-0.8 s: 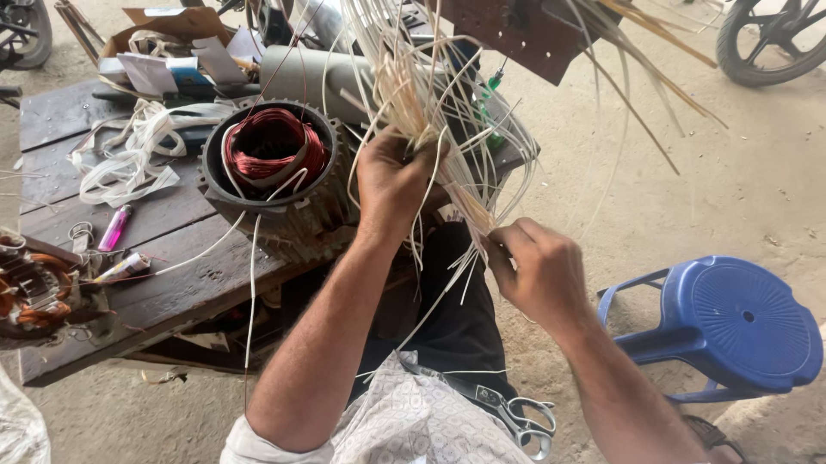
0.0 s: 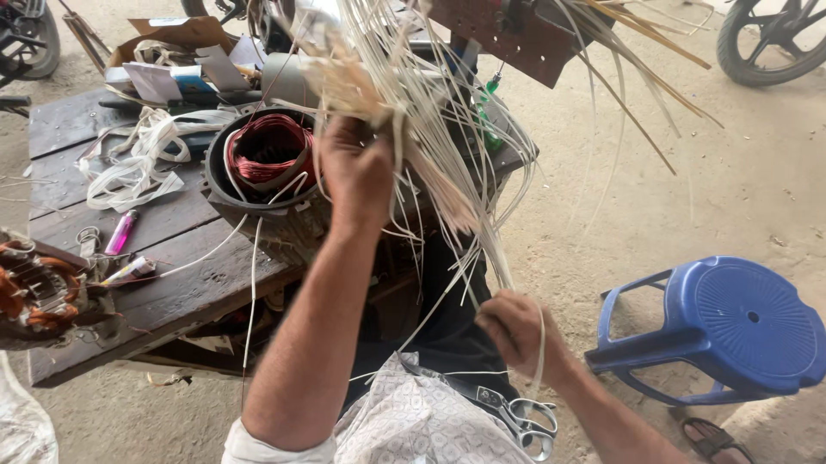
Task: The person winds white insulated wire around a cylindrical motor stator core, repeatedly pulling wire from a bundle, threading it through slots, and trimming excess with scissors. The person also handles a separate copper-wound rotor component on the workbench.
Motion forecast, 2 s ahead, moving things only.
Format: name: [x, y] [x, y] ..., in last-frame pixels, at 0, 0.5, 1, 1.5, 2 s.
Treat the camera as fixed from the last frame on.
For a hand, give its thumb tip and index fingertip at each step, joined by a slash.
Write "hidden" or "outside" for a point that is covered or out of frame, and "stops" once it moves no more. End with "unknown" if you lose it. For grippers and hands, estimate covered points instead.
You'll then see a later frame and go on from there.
bundle of white insulated wires: [394, 129] [382, 76] [393, 79] [442, 157] [425, 130]
single white wire strand: [539, 342] [567, 382] [508, 340] [563, 236] [500, 296]
left hand: [391, 111]/[389, 97] outside outside [448, 52]/[456, 26] [451, 309]/[459, 306]
right hand: [480, 320]/[486, 322] [563, 392]/[567, 392] [514, 353]/[519, 353] [561, 290]/[551, 284] [566, 284]/[569, 285]

